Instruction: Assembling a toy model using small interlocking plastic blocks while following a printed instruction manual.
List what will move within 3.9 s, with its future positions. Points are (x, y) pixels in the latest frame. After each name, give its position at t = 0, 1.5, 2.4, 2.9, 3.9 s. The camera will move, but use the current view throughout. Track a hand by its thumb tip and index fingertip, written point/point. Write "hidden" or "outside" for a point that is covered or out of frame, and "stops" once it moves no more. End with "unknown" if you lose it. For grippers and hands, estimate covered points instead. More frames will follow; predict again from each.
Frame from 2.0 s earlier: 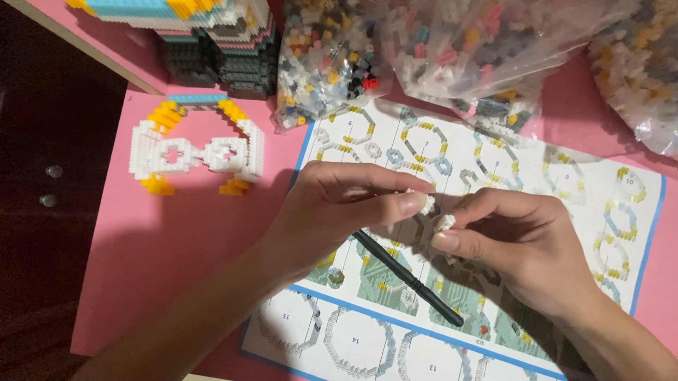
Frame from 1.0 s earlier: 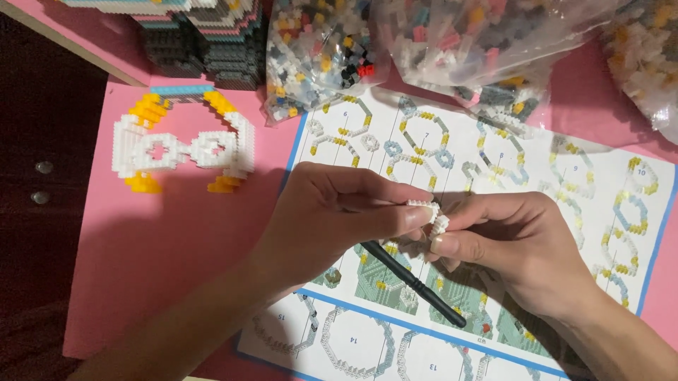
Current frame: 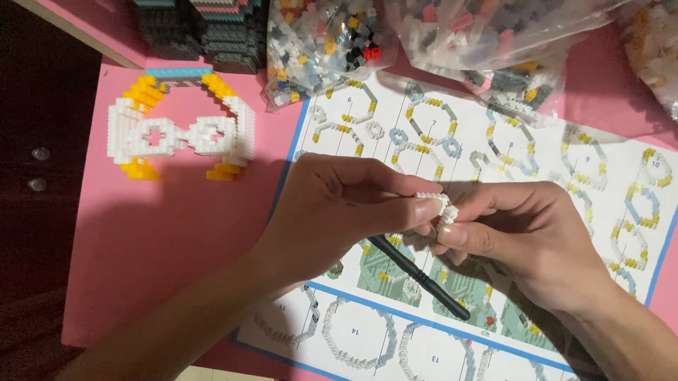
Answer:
small black toy hammer: (406, 266) (406, 266) (437, 241) (475, 167) (487, 166)
curved white block assembly: (438, 203) (439, 200) (388, 151) (375, 157) (377, 158)
left hand: (425, 208)/(426, 198) (426, 204)/(430, 193) (382, 135)/(382, 127) (377, 134)/(366, 148) (385, 137)/(378, 137)
right hand: (446, 235)/(448, 235) (438, 228)/(443, 232) (438, 257)/(430, 224) (493, 184)/(490, 186) (502, 174)/(505, 171)

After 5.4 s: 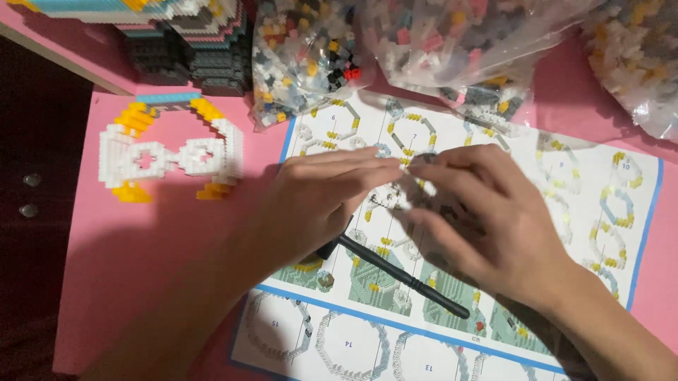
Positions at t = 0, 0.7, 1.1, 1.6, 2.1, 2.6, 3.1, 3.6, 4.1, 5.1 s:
curved white block assembly: (390, 194) (394, 200) (398, 205) (409, 202) (407, 200) (407, 203) (419, 209) (419, 192) (367, 158) (357, 150)
left hand: (365, 178)/(398, 176) (373, 173)/(385, 168) (356, 167)/(380, 168) (388, 188)/(377, 199) (386, 178)/(382, 183) (389, 177)/(381, 184) (404, 207)/(401, 186) (398, 198)/(404, 187) (353, 154)/(367, 149) (342, 148)/(356, 132)
right hand: (416, 212)/(417, 171) (405, 237)/(406, 170) (405, 229)/(403, 174) (413, 230)/(414, 174) (433, 209)/(427, 170) (415, 225)/(414, 174) (422, 225)/(441, 207) (456, 186)/(462, 175) (369, 47)/(377, 51) (368, 27)/(376, 31)

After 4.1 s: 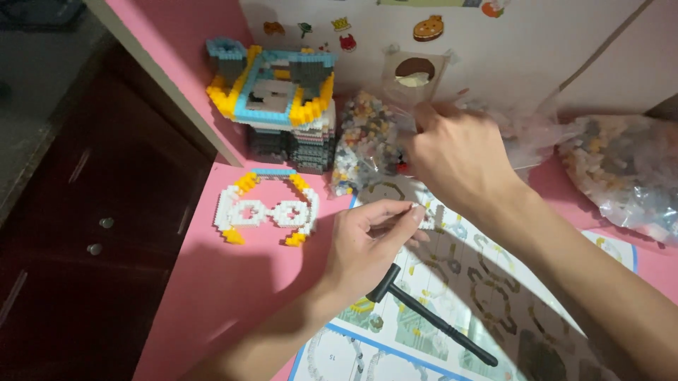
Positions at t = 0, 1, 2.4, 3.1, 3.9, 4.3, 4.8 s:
curved white block assembly: (428, 217) (421, 211) (446, 251) (452, 264) (452, 285) stops
tiny white block: hidden hidden (480, 257) (478, 261) (466, 279) stops
left hand: (420, 213)/(425, 212) (413, 209)/(417, 201) (443, 244)/(443, 243) (445, 257)/(452, 257) (453, 271)/(457, 285) stops
right hand: (421, 148)/(427, 151) (419, 135)/(423, 138) (474, 269)/(473, 257) (483, 267)/(476, 253) (473, 283)/(463, 270) stops

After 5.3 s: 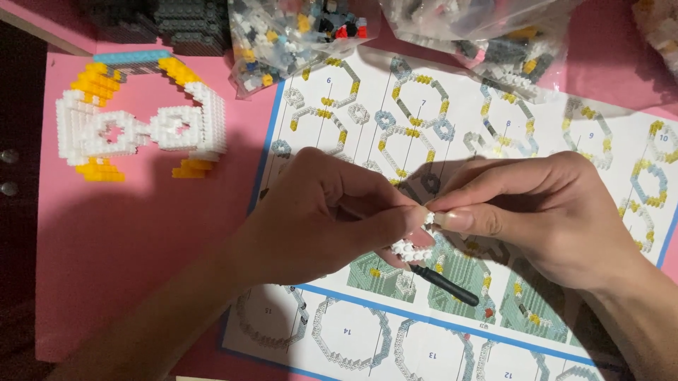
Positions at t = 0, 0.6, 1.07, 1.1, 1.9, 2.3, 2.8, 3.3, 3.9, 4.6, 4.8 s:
curved white block assembly: (412, 242) (416, 241) (409, 226) (409, 226) (412, 213) (414, 220) (405, 240) (409, 249) (408, 254) stops
tiny white block: (434, 218) (438, 217) (434, 203) (434, 203) (431, 193) (438, 201) (440, 218) (440, 225) (433, 228) stops
left hand: (418, 220)/(428, 228) (419, 216)/(430, 221) (415, 197)/(425, 208) (414, 197)/(425, 207) (410, 187)/(425, 195) (410, 194)/(422, 202) (414, 217)/(431, 224) (416, 222)/(432, 233) (419, 226)/(432, 237) (419, 235)/(425, 237) (419, 237)/(424, 236)
right hand: (448, 224)/(435, 208) (446, 226)/(444, 207) (438, 215)/(442, 203) (438, 215)/(444, 201) (432, 209)/(442, 187) (438, 212)/(451, 197) (454, 226)/(447, 204) (452, 232)/(446, 217) (449, 234)/(439, 219) (443, 239)/(435, 232) (442, 236)/(435, 228)

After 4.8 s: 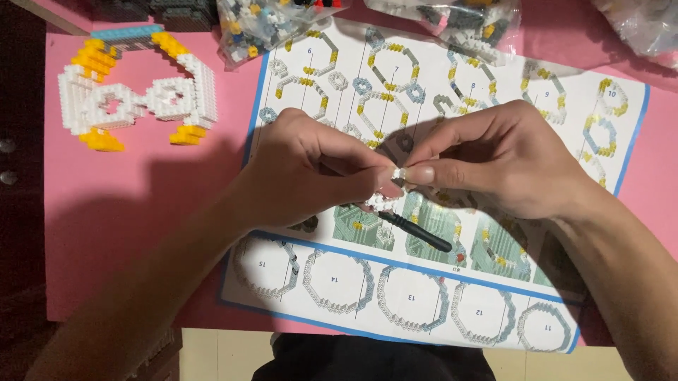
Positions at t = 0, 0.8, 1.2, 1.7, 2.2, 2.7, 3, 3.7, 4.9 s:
small black toy hammer: (393, 218) (393, 218) (375, 207) (427, 175) (469, 136) (470, 132) (463, 128) (452, 161) (369, 209)
curved white block assembly: (379, 197) (379, 197) (369, 140) (357, 142) (354, 145) (356, 146) (357, 146) (363, 140) (340, 88)
left hand: (389, 177)/(395, 179) (391, 178)/(395, 179) (364, 120)/(373, 140) (364, 132)/(368, 121) (365, 130)/(361, 133) (368, 133)/(346, 138) (366, 133)/(351, 137) (370, 138)/(364, 114) (343, 81)/(319, 64)
right hand: (411, 179)/(405, 173) (409, 179)/(402, 174) (389, 249)/(399, 209) (461, 195)/(458, 153) (496, 116)/(511, 151) (498, 98)/(526, 149) (505, 92)/(528, 150) (487, 164)/(480, 181) (384, 210)/(415, 187)

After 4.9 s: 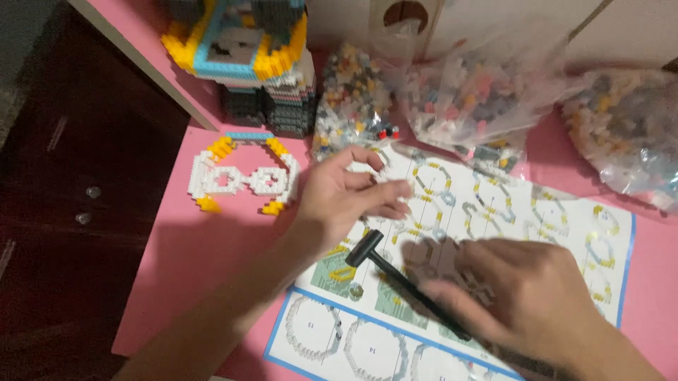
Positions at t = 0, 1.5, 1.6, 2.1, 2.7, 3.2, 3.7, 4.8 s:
curved white block assembly: (400, 193) (387, 171) (391, 169) (400, 174) (415, 194) (418, 194) (425, 199) (429, 199)
tiny white block: hidden hidden hidden (450, 208) (441, 209) (446, 211) (440, 223) (437, 223)
left hand: (405, 189)/(386, 174) (404, 191)/(403, 178) (404, 188)/(403, 182) (414, 193)/(427, 191) (424, 212)/(430, 208) (426, 202)/(434, 212) (427, 213)/(432, 227) (429, 214)/(433, 229)
right hand: (428, 287)/(453, 272) (395, 105)/(415, 105) (401, 94)/(419, 103) (464, 217)/(461, 205) (445, 219)/(449, 205) (456, 217)/(450, 208) (451, 226)/(443, 217) (449, 225)/(443, 218)

